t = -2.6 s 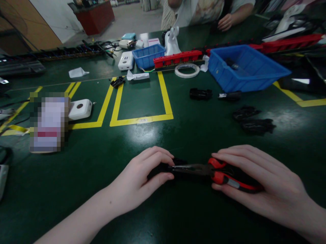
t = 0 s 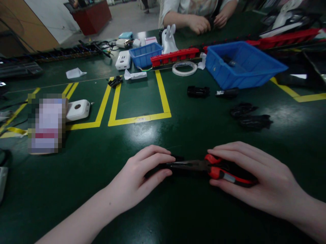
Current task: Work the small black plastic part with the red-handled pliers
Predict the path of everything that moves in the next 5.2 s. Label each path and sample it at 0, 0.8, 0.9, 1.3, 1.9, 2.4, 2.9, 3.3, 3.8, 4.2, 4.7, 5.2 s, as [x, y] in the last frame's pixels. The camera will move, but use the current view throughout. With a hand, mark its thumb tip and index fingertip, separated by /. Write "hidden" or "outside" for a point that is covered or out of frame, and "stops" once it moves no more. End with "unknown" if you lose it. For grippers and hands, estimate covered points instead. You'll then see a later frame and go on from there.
red-handled needle-nose pliers: [211, 167] [212, 168] [212, 168] [212, 167] [212, 167] [212, 167] [212, 167] [211, 165] [211, 163] [211, 156] [212, 157] [211, 163]
left hand: [168, 170]/[177, 161] [169, 172]/[176, 162] [169, 172]/[176, 162] [169, 171]/[175, 162] [168, 171]/[178, 160] [169, 171]/[178, 161] [168, 171]/[178, 161] [170, 173]/[177, 157] [171, 174]/[176, 156] [170, 175]/[177, 162] [167, 169]/[167, 157] [170, 171]/[169, 150]
right hand: [214, 175]/[207, 153] [215, 175]/[208, 152] [215, 176]/[207, 153] [215, 175]/[207, 153] [213, 174]/[206, 153] [214, 174]/[208, 153] [215, 175]/[208, 153] [214, 174]/[207, 152] [215, 170]/[208, 150] [215, 164]/[209, 145] [217, 165]/[210, 147] [217, 170]/[209, 152]

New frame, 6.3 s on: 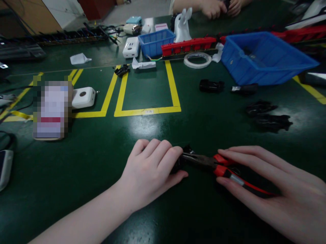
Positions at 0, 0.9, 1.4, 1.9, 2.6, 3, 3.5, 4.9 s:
red-handled needle-nose pliers: [219, 165] [233, 163] [229, 168] [229, 168] [233, 173] [235, 173] [226, 178] [229, 176]
left hand: [182, 166]/[179, 150] [174, 162]/[186, 144] [172, 162]/[190, 146] [174, 164]/[191, 150] [175, 161]/[183, 164] [176, 161]/[184, 164] [180, 170]/[186, 171] [181, 170]/[185, 171]
right hand: [225, 172]/[218, 153] [241, 169]/[233, 151] [236, 173]/[228, 155] [237, 173]/[226, 157] [244, 176]/[233, 161] [247, 176]/[242, 157] [233, 182]/[224, 162] [237, 181]/[227, 158]

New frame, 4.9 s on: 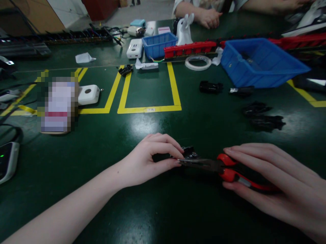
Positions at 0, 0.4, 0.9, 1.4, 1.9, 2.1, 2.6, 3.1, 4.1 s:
red-handled needle-nose pliers: [225, 168] [225, 168] [223, 162] [220, 160] [218, 160] [220, 161] [223, 158] [221, 141] [223, 142]
small black plastic part: [180, 155] [180, 155] [176, 157] [176, 155] [176, 155] [176, 155] [177, 156] [182, 158] [181, 147]
left hand: [181, 162]/[185, 163] [180, 162]/[184, 162] [182, 169]/[185, 145] [179, 161]/[180, 154] [178, 160]/[180, 156] [178, 160]/[180, 156] [177, 160]/[180, 155] [179, 164]/[186, 154] [178, 151]/[185, 149]
right hand: [232, 174]/[223, 151] [231, 173]/[223, 152] [228, 167]/[219, 149] [225, 166]/[215, 149] [223, 167]/[214, 149] [225, 166]/[216, 149] [227, 164]/[220, 146] [226, 153]/[223, 131] [218, 179]/[203, 171]

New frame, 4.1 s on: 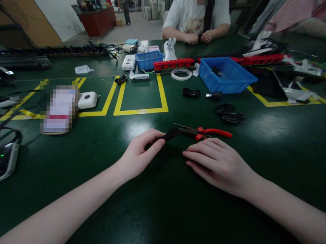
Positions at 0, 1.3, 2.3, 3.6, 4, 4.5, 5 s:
small black plastic part: [166, 136] [177, 159] [180, 164] [177, 164] [176, 164] [175, 164] [174, 163]
left hand: [164, 139]/[170, 138] [180, 175]/[186, 170] [181, 167]/[176, 165] [178, 171]/[180, 154] stops
right hand: [195, 159]/[184, 155] [203, 166]/[199, 173] [193, 164]/[183, 164] [189, 166]/[184, 166] [188, 168]/[184, 170] [187, 168]/[181, 167] [185, 169]/[178, 168]

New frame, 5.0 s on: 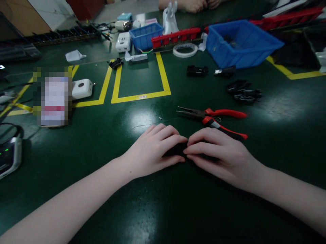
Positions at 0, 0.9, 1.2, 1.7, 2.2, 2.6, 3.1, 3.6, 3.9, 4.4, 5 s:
red-handled needle-nose pliers: [208, 117] [203, 107] [195, 96] [174, 79] [174, 77] [175, 76] [176, 79] [175, 76] [176, 77] [178, 86] [176, 90]
small black plastic part: [179, 149] [151, 115] [149, 113] [144, 104] [148, 101] [150, 97] [149, 97] [149, 98] [150, 97] [154, 101] [153, 103]
left hand: [184, 157]/[187, 141] [156, 120]/[151, 110] [154, 117]/[150, 109] [149, 105]/[144, 100] [149, 102]/[150, 98] [149, 100]/[151, 98] [150, 100]/[151, 98] [149, 100]/[151, 97] [150, 101]/[152, 99] [152, 105]/[156, 102] [153, 106]/[158, 103]
right hand: [192, 154]/[184, 154] [203, 115]/[201, 101] [192, 104]/[195, 90] [172, 87]/[176, 75] [171, 81]/[174, 72] [173, 80]/[175, 72] [178, 82]/[173, 73] [175, 74]/[183, 73] [174, 73]/[182, 79] [175, 77]/[178, 85] [174, 81]/[177, 88]

